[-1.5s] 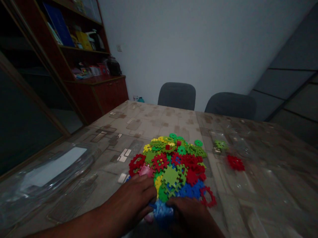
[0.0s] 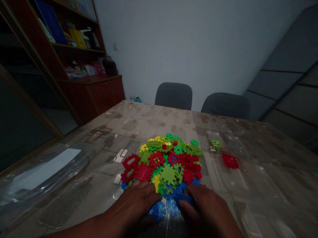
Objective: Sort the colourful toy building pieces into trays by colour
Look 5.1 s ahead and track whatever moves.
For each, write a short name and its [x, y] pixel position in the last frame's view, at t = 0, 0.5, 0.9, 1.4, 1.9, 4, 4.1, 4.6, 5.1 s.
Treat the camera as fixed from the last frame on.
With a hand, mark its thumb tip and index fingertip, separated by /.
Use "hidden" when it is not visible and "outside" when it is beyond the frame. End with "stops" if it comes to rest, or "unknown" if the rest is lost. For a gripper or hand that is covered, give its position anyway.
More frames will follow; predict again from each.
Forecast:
stack of blue gear pieces: [166, 207] [166, 208] [163, 209] [168, 203] [163, 206] [256, 217] stops
stack of yellow gear pieces: [156, 181] [156, 181] [156, 181] [156, 181] [156, 181] [156, 181] [156, 181] [156, 181] [152, 195]
left hand: [152, 219]/[161, 204] [150, 221]/[163, 202] [149, 221]/[159, 203] [160, 213]/[161, 210] [159, 215]/[154, 205] [144, 181]/[149, 169] [143, 181]/[151, 167] [147, 194]/[153, 183] [156, 210]/[157, 186]
right hand: [183, 204]/[183, 203] [175, 217]/[175, 200] [168, 214]/[174, 210] [177, 194]/[173, 197] [171, 203]/[164, 201] [177, 211]/[172, 216] [175, 207]/[167, 210] [167, 197]/[155, 179] [173, 210]/[160, 187]

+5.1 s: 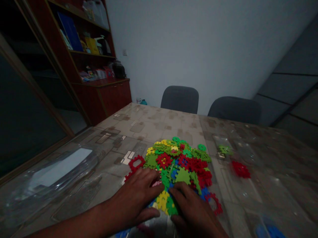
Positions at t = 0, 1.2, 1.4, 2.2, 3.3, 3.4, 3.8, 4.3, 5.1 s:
stack of yellow gear pieces: [162, 201] [166, 208] [165, 212] [168, 211] [175, 213] [175, 213] [167, 207] [177, 207] [297, 180]
left hand: [163, 216]/[164, 191] [162, 199]/[161, 200] [164, 204]/[162, 208] [158, 206]/[156, 208] [147, 212]/[155, 191] [147, 213]/[155, 193] [163, 216]/[164, 200] [162, 218]/[173, 190] [157, 204]/[172, 200]
right hand: [180, 218]/[166, 192] [175, 212]/[176, 213] [172, 215]/[167, 207] [171, 211]/[172, 212] [182, 214]/[179, 209] [182, 214]/[179, 210] [174, 212]/[175, 212] [178, 207]/[172, 201] [296, 173]/[290, 176]

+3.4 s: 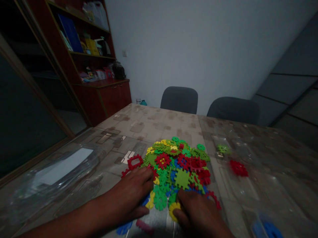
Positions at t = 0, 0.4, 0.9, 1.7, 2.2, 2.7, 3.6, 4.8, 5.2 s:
stack of yellow gear pieces: [174, 210] [166, 205] [175, 204] [290, 178] [268, 179] stops
stack of green gear pieces: [160, 197] [160, 197] [160, 197] [160, 197] [160, 197] [160, 197] [170, 209] [165, 206] [157, 203]
left hand: [146, 211]/[155, 192] [162, 213]/[164, 198] [162, 215]/[172, 188] [156, 201]/[171, 198] [154, 199]/[166, 196] [158, 193]/[165, 189] [165, 223]/[171, 209] [162, 216]/[162, 195] [163, 219]/[157, 199]
right hand: [181, 212]/[178, 208] [173, 210]/[174, 210] [177, 205]/[171, 199] [291, 171]/[286, 174] [297, 173]/[283, 170] unknown

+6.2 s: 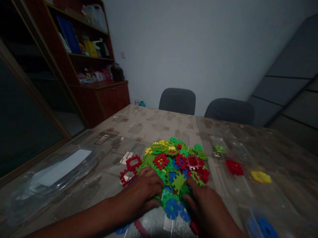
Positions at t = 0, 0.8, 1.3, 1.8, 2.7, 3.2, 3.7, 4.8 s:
stack of green gear pieces: [165, 196] [162, 197] [160, 189] [162, 200] [167, 206] [180, 193] [261, 146] [241, 149]
left hand: [164, 207]/[159, 204] [158, 202]/[167, 197] [155, 188]/[156, 191] [157, 199]/[159, 202] [159, 202]/[158, 205] [161, 197]/[167, 193] [155, 189]/[163, 192] [152, 182]/[157, 174]
right hand: [188, 199]/[181, 192] [177, 216]/[168, 209] [190, 212]/[177, 190] [197, 216]/[188, 199] [173, 215]/[168, 207] [188, 200]/[183, 198] [262, 145]/[264, 152] unknown

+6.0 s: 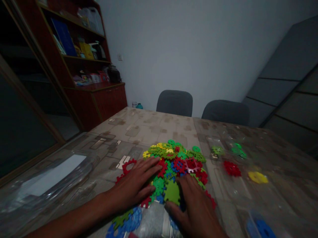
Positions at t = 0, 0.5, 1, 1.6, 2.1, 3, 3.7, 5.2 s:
stack of lime green square pieces: [172, 193] [172, 190] [172, 211] [165, 210] [164, 215] [161, 220] [165, 222] [210, 176]
lime green square window piece: [123, 218] [123, 218] [122, 216] [127, 216] [144, 194] [154, 199] hidden hidden
left hand: [152, 186]/[162, 169] [145, 179]/[154, 175] [133, 199]/[144, 194] [109, 223]/[140, 196] [139, 207]/[150, 187] [156, 206]/[164, 193] [152, 191]/[160, 187] [149, 190]/[160, 190]
right hand: [171, 202]/[172, 182] [169, 193]/[174, 172] [174, 230]/[165, 191] [164, 228]/[166, 192] outside/[164, 201] [165, 235]/[162, 199] [172, 212]/[167, 217] [214, 184]/[201, 164]

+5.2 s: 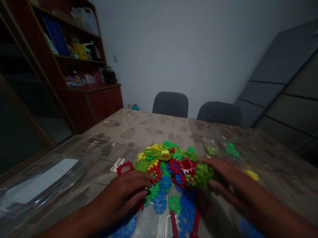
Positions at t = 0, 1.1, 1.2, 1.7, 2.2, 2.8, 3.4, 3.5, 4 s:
stack of lime green square pieces: [203, 176] [208, 145] [208, 145] stops
red square window piece: [155, 174] [155, 173] [155, 174] [154, 174] [154, 188] [152, 194] [157, 207] stops
blue gear piece: hidden hidden hidden [187, 198] [187, 198] [184, 204] [176, 202] stops
left hand: [144, 192]/[154, 192] [144, 189]/[156, 187] [144, 189]/[156, 188] [140, 187]/[151, 173] [150, 200]/[158, 187] [150, 193]/[156, 181] [154, 216]/[155, 215] [155, 229]/[156, 223] [153, 214]/[160, 212]
right hand: [208, 183]/[195, 164] [203, 138]/[203, 135] unknown

